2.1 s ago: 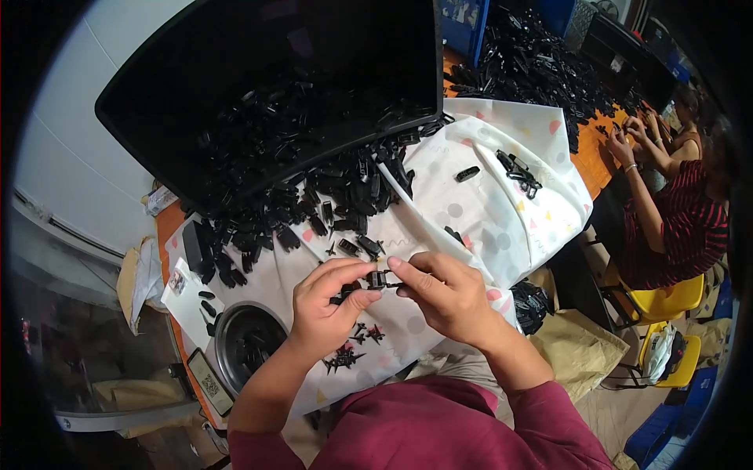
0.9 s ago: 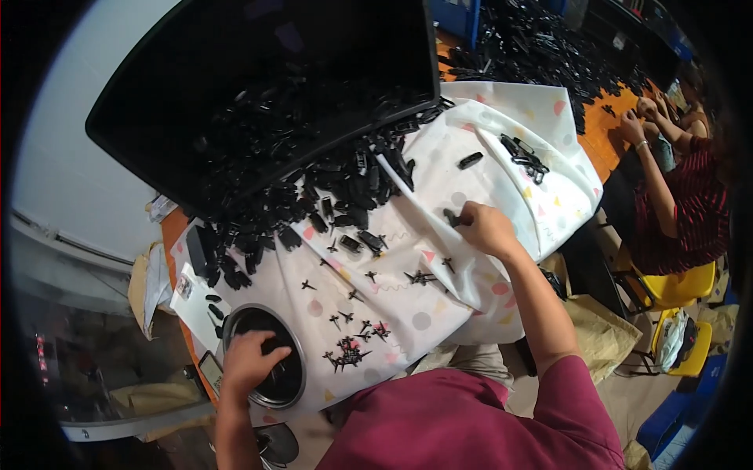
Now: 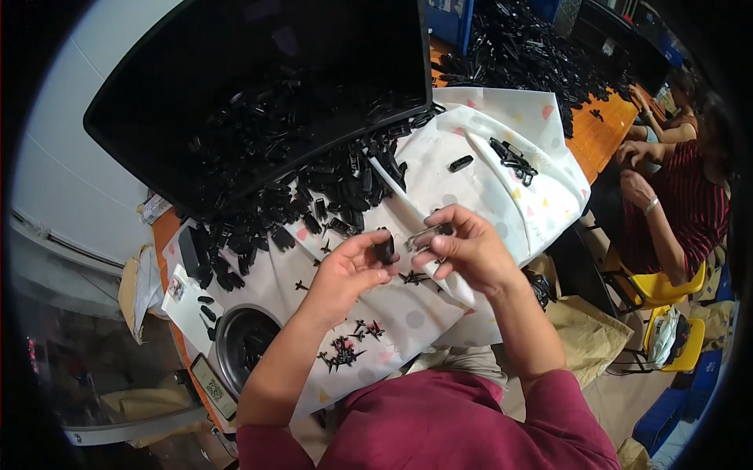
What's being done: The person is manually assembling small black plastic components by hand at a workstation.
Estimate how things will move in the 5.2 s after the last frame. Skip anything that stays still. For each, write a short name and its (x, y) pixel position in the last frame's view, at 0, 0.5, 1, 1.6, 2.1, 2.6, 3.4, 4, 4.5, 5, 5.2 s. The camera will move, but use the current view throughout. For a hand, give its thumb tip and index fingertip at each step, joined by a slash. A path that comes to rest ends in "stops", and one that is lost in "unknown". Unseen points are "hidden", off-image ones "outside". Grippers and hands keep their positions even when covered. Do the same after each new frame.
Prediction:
black plastic clip body: (385, 247) (389, 276) (391, 284) (400, 263) (387, 274) (348, 248) (350, 282) hidden hidden hidden hidden
black plastic clip lever: (431, 234) (412, 269) (408, 278) hidden hidden hidden hidden hidden hidden hidden hidden
black plastic clip body: (365, 241) (365, 241) (365, 241) (365, 241) (365, 241) (365, 241) (377, 247) (381, 265) (397, 264) (403, 279) (402, 279)
black plastic clip lever: hidden (449, 216) (449, 216) (449, 216) (449, 216) (439, 223) (415, 238) (404, 265) hidden hidden hidden
left hand: (383, 261)/(386, 235) (397, 291)/(392, 257) (391, 295)/(391, 266) (395, 276)/(388, 248) (369, 277)/(373, 261) (329, 242)/(336, 232) (365, 252)/(374, 233) (381, 279)/(374, 249) (377, 267)/(390, 249) (384, 271)/(395, 259) (385, 277)/(394, 266)
right hand: (435, 235)/(430, 221) (426, 257)/(426, 267) (423, 263)/(419, 275) (414, 266)/(411, 257) (396, 277)/(399, 281) (425, 232)/(424, 220) (422, 229)/(416, 208) (421, 276)/(412, 253) (407, 281)/(409, 255) (420, 289)/(416, 274) (417, 287)/(414, 274)

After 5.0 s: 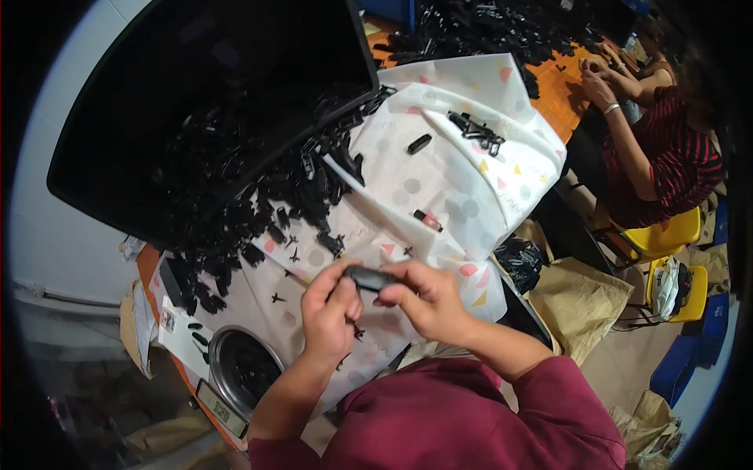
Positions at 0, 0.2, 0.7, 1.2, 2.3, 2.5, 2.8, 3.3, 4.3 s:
black plastic clip body: (369, 278) (368, 279) (312, 269) hidden hidden hidden hidden hidden hidden
black plastic clip lever: (428, 220) (428, 220) (421, 211) (413, 202) (363, 285) (365, 291) (365, 292) hidden hidden
black plastic clip body: (331, 243) (331, 243) (331, 243) hidden (349, 286) (350, 293) (355, 289) (353, 277) hidden
left hand: (344, 276)/(355, 260) (348, 281)/(357, 267) (298, 257)/(312, 255) (329, 243)/(321, 245) (346, 298)/(342, 275) (345, 303)/(338, 280) (352, 301)/(343, 272) (331, 276)/(340, 256) (292, 217)/(278, 216)
right hand: (385, 288)/(380, 272) (384, 285)/(380, 272) (418, 224)/(418, 216) (413, 206)/(424, 199) (378, 272)/(381, 266) (379, 281)/(387, 280) (371, 287)/(374, 284) (366, 293)/(358, 274) (385, 186)/(393, 182)

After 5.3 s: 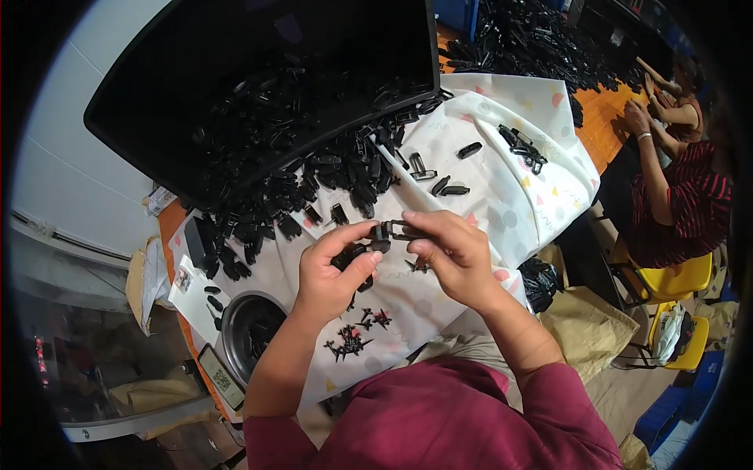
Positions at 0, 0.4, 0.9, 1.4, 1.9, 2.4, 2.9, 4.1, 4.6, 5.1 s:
black plastic clip body: (380, 234) (379, 256) (387, 274) (265, 316) hidden hidden hidden hidden hidden hidden
black plastic clip lever: (404, 230) (399, 255) hidden hidden hidden hidden hidden hidden hidden hidden
black plastic clip lever: (454, 190) (454, 190) (454, 190) (451, 192) (432, 215) (388, 239) hidden hidden hidden hidden
black plastic clip body: (339, 215) (339, 215) (339, 215) (339, 215) (355, 228) (375, 243) (381, 250) (328, 228) hidden hidden
black plastic clip lever: (440, 186) (440, 186) (440, 186) (440, 186) (440, 186) (440, 186) (440, 186) (444, 156) (396, 242) (396, 249)
black plastic clip body: hidden hidden hidden hidden hidden hidden hidden (350, 215) (382, 241) (378, 252)
left hand: (374, 257)/(373, 226) (373, 272)/(376, 245) (371, 280)/(377, 261) (281, 315)/(268, 303) (358, 220)/(352, 209) (371, 256)/(367, 231) (378, 260)/(377, 238) (352, 220)/(339, 205) (380, 257)/(373, 232) (382, 265)/(371, 244)
right hand: (413, 245)/(407, 215) (419, 265)/(403, 242) (392, 288)/(391, 268) (463, 196)/(464, 185) (432, 221)/(423, 210) (402, 254)/(395, 230) (411, 265)/(393, 243) (437, 177)/(447, 164) (410, 231)/(409, 233) (402, 243)/(404, 247)

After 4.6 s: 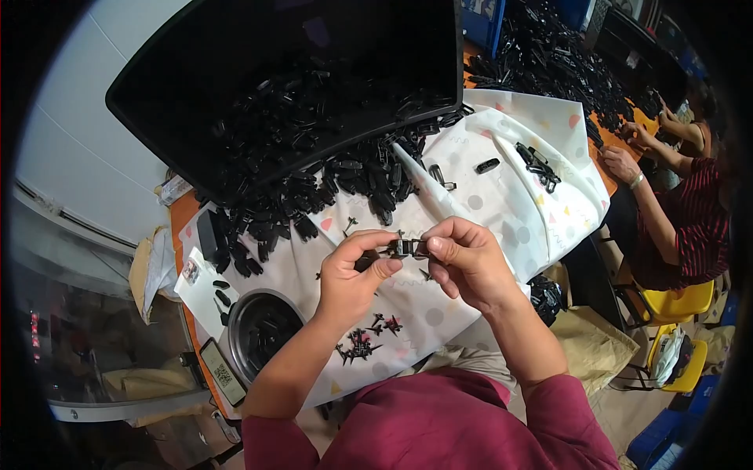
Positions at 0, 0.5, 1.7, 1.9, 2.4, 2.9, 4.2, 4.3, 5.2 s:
black plastic clip body: (402, 248) (396, 258) (386, 217) hidden hidden hidden hidden hidden hidden
black plastic clip lever: (449, 186) (449, 186) (444, 194) (452, 191) (439, 224) (427, 256) hidden hidden hidden
black plastic clip body: hidden hidden hidden (381, 198) (410, 242) (407, 255) hidden hidden hidden
black plastic clip lever: (437, 175) (437, 175) (437, 175) (437, 175) (437, 175) (437, 175) (441, 194) (441, 198) (438, 252)
black plastic clip body: hidden hidden hidden hidden hidden hidden (402, 230) (411, 238) (417, 254)
left hand: (399, 263)/(394, 239) (399, 271)/(390, 250) (388, 205)/(372, 190) (387, 207)/(373, 193) (417, 258)/(408, 235) (415, 269)/(406, 244) (391, 241)/(395, 224) (394, 248)/(401, 235) (417, 269)/(409, 243)
right hand: (431, 239)/(429, 241) (422, 251)/(422, 255) (452, 193)/(452, 189) (453, 199)/(453, 189) (441, 235)/(437, 201) (439, 272)/(434, 248) (426, 202)/(426, 173) (421, 220)/(413, 200) (454, 244)/(444, 234)

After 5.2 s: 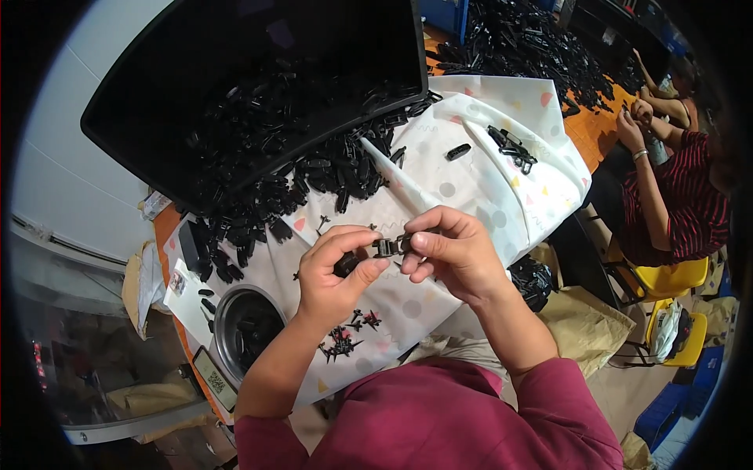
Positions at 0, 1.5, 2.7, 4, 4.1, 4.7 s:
black plastic clip body: (382, 248) (262, 326) hidden hidden hidden hidden
black plastic clip lever: (398, 154) (401, 157) (379, 240) (399, 259) (395, 258) hidden
black plastic clip body: hidden hidden (367, 253) (383, 261) (380, 260) (333, 227)
left hand: (384, 263)/(374, 237) (278, 324)/(271, 313) (355, 260)/(358, 238) (379, 269)/(373, 233) (379, 269)/(362, 227) (334, 204)/(336, 200)
right hand: (418, 234)/(410, 225) (410, 166)/(405, 156) (395, 229)/(385, 225) (403, 248)/(405, 253) (401, 248)/(402, 253) (420, 172)/(419, 161)

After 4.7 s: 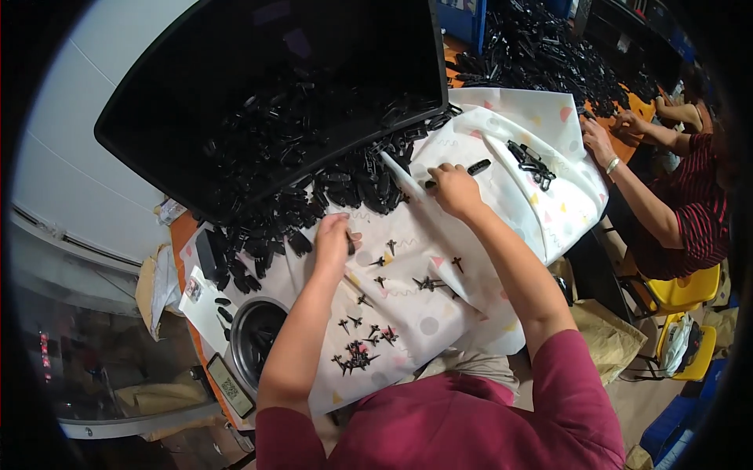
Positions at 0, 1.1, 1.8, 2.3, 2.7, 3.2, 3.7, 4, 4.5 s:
black plastic clip body: (349, 243) (381, 244) (382, 267) hidden hidden hidden hidden hidden hidden
black plastic clip lever: (432, 183) (428, 224) (426, 256) (421, 285) hidden hidden hidden hidden hidden
black plastic clip body: hidden (414, 226) (412, 255) (407, 286) (413, 277) (357, 238) hidden hidden hidden
bunch of black plastic clip levers: hidden hidden hidden hidden hidden hidden hidden (404, 138) (420, 186)
left hand: (350, 221)/(353, 216) (406, 239)/(402, 232) (420, 268)/(407, 237) (408, 297)/(399, 276) (406, 281)/(406, 259) (364, 214)/(361, 214) (357, 225)/(352, 223) (356, 239)/(358, 232) (358, 234)/(355, 222)
right hand: (436, 189)/(435, 178) (433, 231)/(430, 220) (436, 267)/(433, 244) (449, 292)/(430, 276) (428, 288)/(427, 269) (408, 210)/(402, 206) (415, 167)/(412, 156) (383, 159)/(392, 139) (439, 197)/(432, 183)

